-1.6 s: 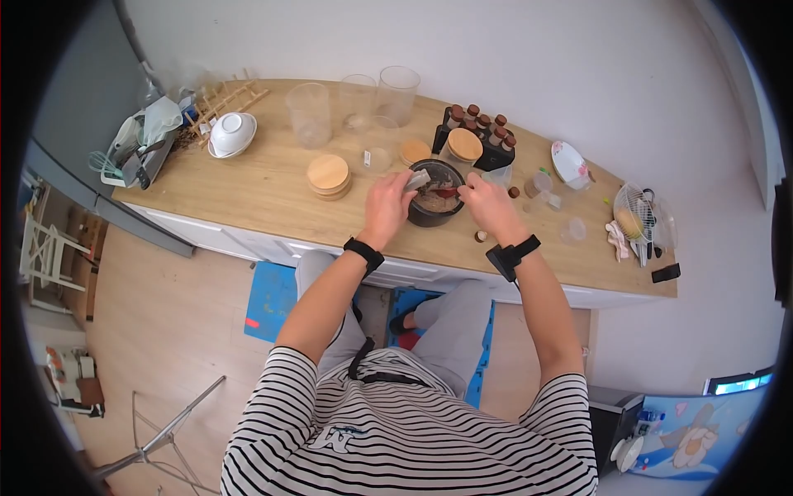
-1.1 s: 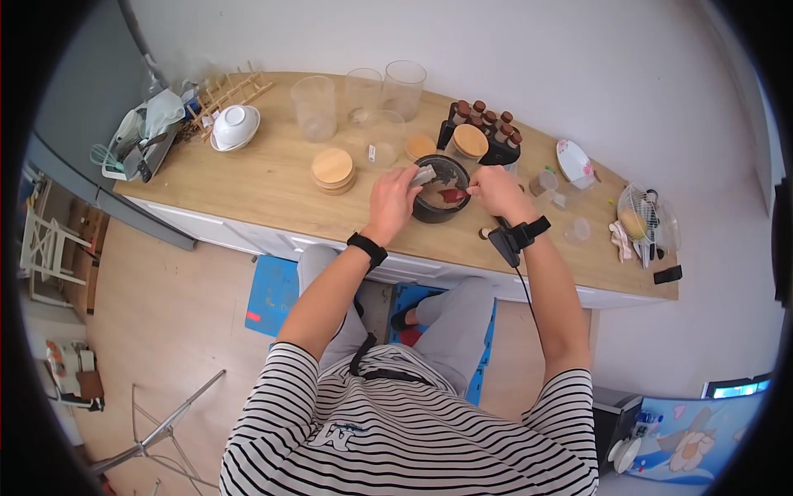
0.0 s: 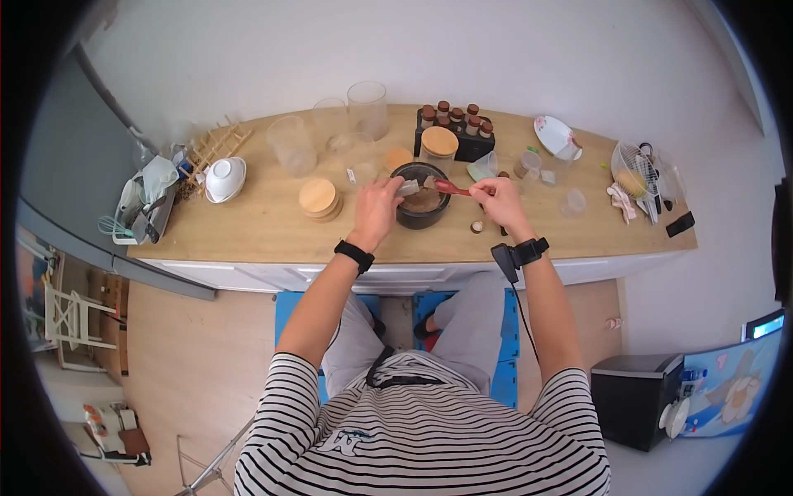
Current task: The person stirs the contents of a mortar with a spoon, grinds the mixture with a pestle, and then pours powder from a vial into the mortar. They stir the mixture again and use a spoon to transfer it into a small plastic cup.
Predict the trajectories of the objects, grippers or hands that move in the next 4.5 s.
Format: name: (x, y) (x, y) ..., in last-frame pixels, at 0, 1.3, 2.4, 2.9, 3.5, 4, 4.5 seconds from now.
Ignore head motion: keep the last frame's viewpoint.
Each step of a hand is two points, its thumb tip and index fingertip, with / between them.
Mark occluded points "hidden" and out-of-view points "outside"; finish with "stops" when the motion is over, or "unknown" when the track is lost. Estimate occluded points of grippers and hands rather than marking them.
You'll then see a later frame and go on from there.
small clear glass vial: (408, 188) (416, 187) (397, 175) (401, 180) stops
red spoon: (452, 188) (448, 183) (427, 188) (437, 184) (436, 188) (435, 192) (444, 194)
left hand: (399, 200)/(401, 181) (408, 200)/(410, 183) (402, 186)/(390, 167) (406, 191)/(397, 175) stops
right hand: (471, 193)/(471, 194) (461, 188)/(462, 186) (445, 191)/(443, 186) (449, 186)/(448, 183) (433, 187)/(435, 186) (445, 201)/(444, 201) (457, 201)/(459, 201)

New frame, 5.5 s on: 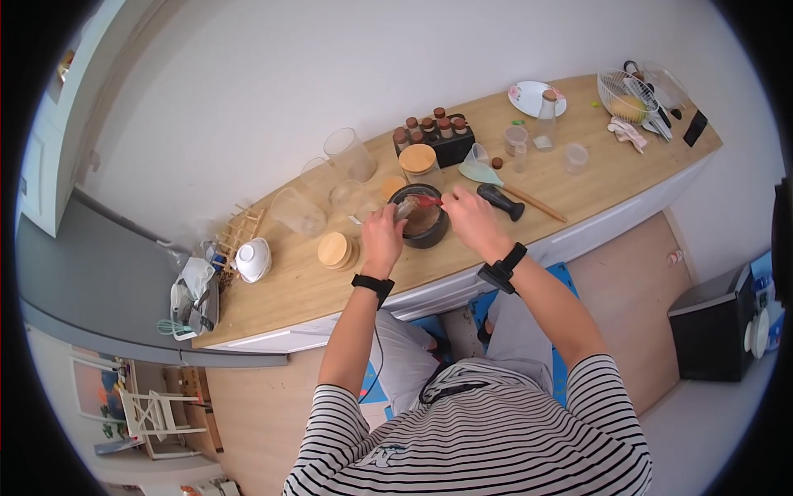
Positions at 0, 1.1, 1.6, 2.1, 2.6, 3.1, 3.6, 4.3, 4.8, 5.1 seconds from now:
small clear glass vial: (404, 208) (406, 209) (400, 207) (393, 200) (393, 193) (384, 201) (379, 202) (385, 210) (404, 210) (405, 208)
red spoon: (431, 201) (427, 202) (420, 200) (428, 205) (434, 209) (410, 204) (424, 210) (427, 208) (430, 200) (432, 199)
left hand: (403, 222)/(396, 208) (407, 219)/(400, 205) (403, 216)/(393, 206) (400, 209)/(387, 200) (402, 200)/(384, 191) (396, 206)/(380, 195) (387, 208)/(376, 196) (392, 219)/(380, 208) (405, 221)/(398, 207) (407, 219)/(401, 204)
right hand: (452, 208)/(451, 204) (448, 226)/(444, 213) (442, 220)/(437, 208) (445, 213)/(446, 209) (448, 216)/(451, 212) (430, 214)/(427, 208) (439, 210)/(438, 208) (441, 203)/(443, 202) (450, 199)/(451, 197) (447, 200)/(448, 198)

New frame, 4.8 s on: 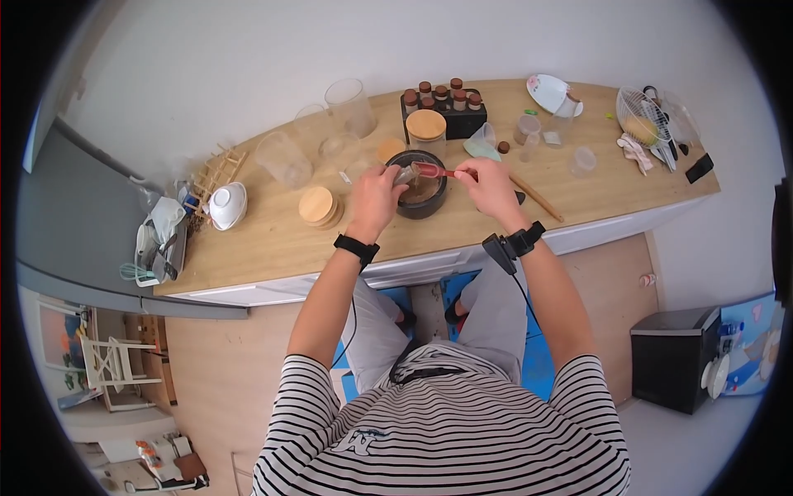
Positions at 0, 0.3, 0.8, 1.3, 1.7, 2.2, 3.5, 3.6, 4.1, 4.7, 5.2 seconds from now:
small clear glass vial: (404, 176) (406, 174) (408, 172) (405, 171) (389, 161) (383, 164) (385, 166) (392, 172) (405, 176) stops
red spoon: (436, 171) (439, 170) (440, 168) (425, 166) (437, 166) (421, 180) (432, 178) (437, 177) (441, 171) (435, 166) (429, 166)
left hand: (403, 188)/(399, 172) (405, 186)/(402, 169) (405, 185)/(402, 168) (403, 183)/(399, 166) (399, 169)/(385, 157) (389, 156)/(379, 146) (390, 179)/(384, 159) (391, 185)/(388, 166) (401, 190)/(399, 174) (404, 188)/(399, 174) (405, 184)/(399, 171)
right hand: (457, 174)/(459, 172) (455, 175)/(456, 173) (454, 174)/(455, 171) (441, 182)/(441, 174) (453, 171)/(453, 165) (441, 182)/(436, 180) (449, 174)/(452, 176) (454, 174)/(457, 176) (462, 171)/(463, 171) (449, 165)/(453, 164) (442, 170)/(445, 168)

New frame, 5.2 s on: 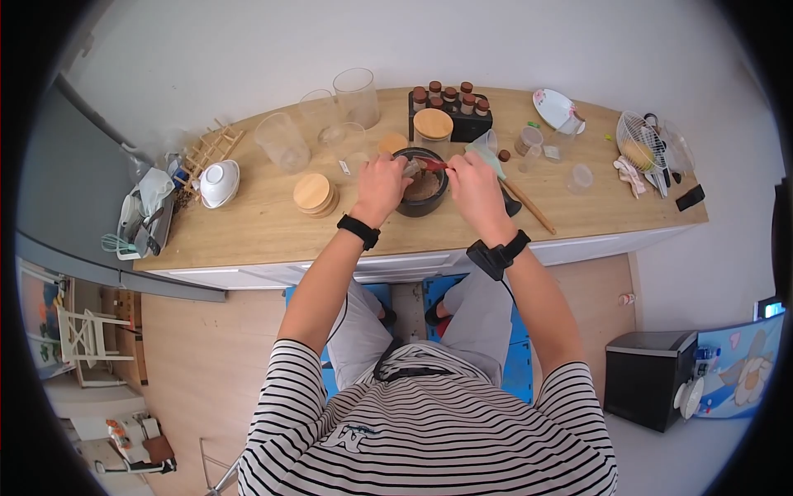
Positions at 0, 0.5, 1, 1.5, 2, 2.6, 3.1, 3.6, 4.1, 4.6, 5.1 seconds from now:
small clear glass vial: (411, 169) (409, 167) (407, 170) (399, 169) (380, 168) (391, 171) (392, 168) (401, 172) (401, 172) (406, 170) (410, 169)
red spoon: (436, 165) (433, 163) (442, 160) (438, 173) (430, 165) (422, 182) (428, 177) (441, 174) (442, 172) (442, 171) (432, 168)
left hand: (408, 181)/(403, 166) (409, 179)/(403, 162) (404, 182)/(399, 166) (403, 179)/(394, 164) (388, 175)/(376, 161) (395, 180)/(386, 164) (394, 177)/(388, 160) (397, 183)/(397, 164) (399, 183)/(398, 164) (404, 182)/(402, 163) (409, 180)/(403, 164)
right hand: (449, 171)/(452, 168) (449, 181)/(453, 180) (461, 171)/(464, 170) (452, 178)/(455, 174) (445, 172)/(448, 170) (436, 179)/(442, 183) (442, 179)/(444, 179) (461, 181)/(461, 183) (465, 179)/(466, 181) (458, 176)/(463, 176) (445, 190)/(448, 185)

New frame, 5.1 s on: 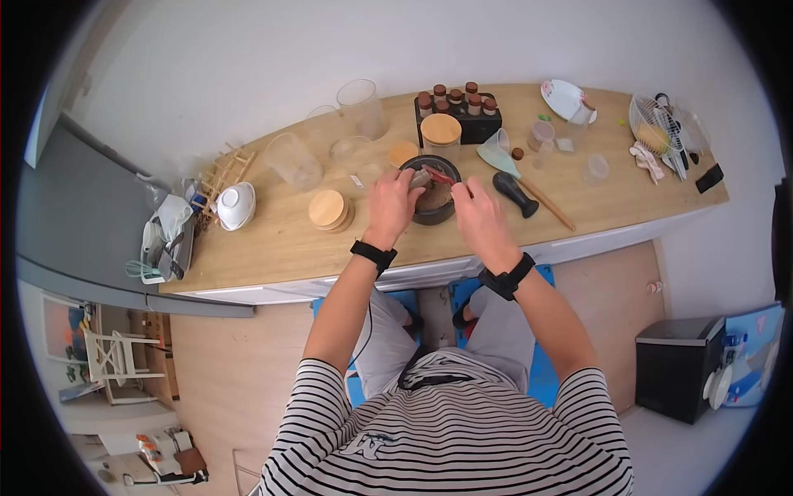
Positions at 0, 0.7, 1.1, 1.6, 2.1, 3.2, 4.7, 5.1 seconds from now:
small clear glass vial: (420, 179) (400, 172) (401, 179) (396, 179) (394, 179) (396, 184) (420, 179) (421, 179)
red spoon: (441, 177) (425, 173) (434, 188) (431, 188) (431, 180) (437, 188) (449, 176) (450, 177)
left hand: (420, 191)/(413, 174) (409, 180)/(395, 167) (410, 187)/(393, 173) (406, 187)/(390, 175) (404, 187)/(388, 176) (401, 194)/(390, 177) (418, 193)/(410, 182) (419, 192)/(410, 182)
right hand: (456, 198)/(459, 193) (441, 177)/(442, 170) (450, 183)/(451, 176) (440, 173)/(452, 169) (442, 165)/(450, 163) (454, 192)/(459, 189) (468, 182)/(473, 179) (466, 182)/(471, 178)

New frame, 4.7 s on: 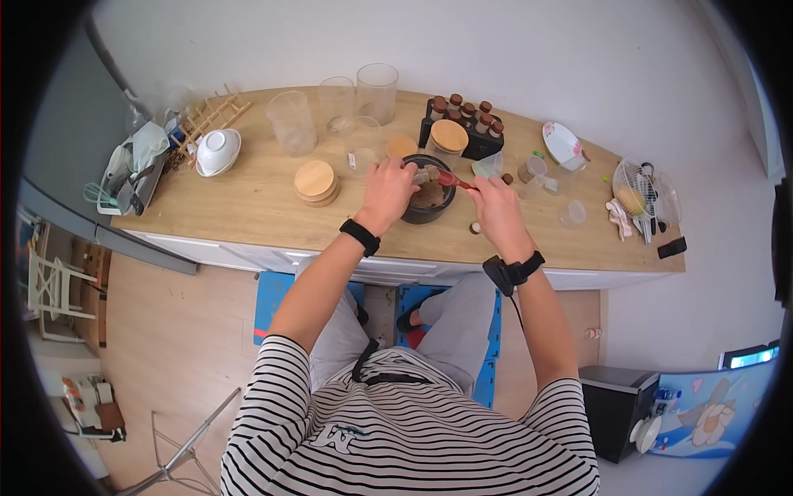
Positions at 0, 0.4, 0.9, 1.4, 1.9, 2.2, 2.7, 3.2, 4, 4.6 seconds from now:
small clear glass vial: (421, 176) (422, 176) (424, 175) (425, 175) (422, 168) (417, 161) (414, 163) (407, 163) (408, 168) (410, 170)
red spoon: (455, 181) (455, 183) (455, 179) (455, 179) (451, 172) (465, 168) (455, 185) hidden hidden (443, 200)
left hand: (415, 189)/(411, 176) (416, 188)/(411, 176) (416, 187)/(415, 173) (418, 187)/(416, 173) (421, 181)/(415, 166) (421, 174)/(411, 161) (424, 157)/(415, 143) (413, 160)/(404, 145) (412, 167)/(405, 153) (417, 169)/(408, 154)
right hand: (471, 192)/(476, 190) (469, 191)/(475, 190) (468, 189)/(474, 188) (467, 191)/(472, 188) (460, 192)/(468, 190) (476, 185)/(482, 181) (473, 197)/(478, 193) (443, 200)/(444, 197) (444, 203)/(444, 201) (465, 176)/(473, 189)

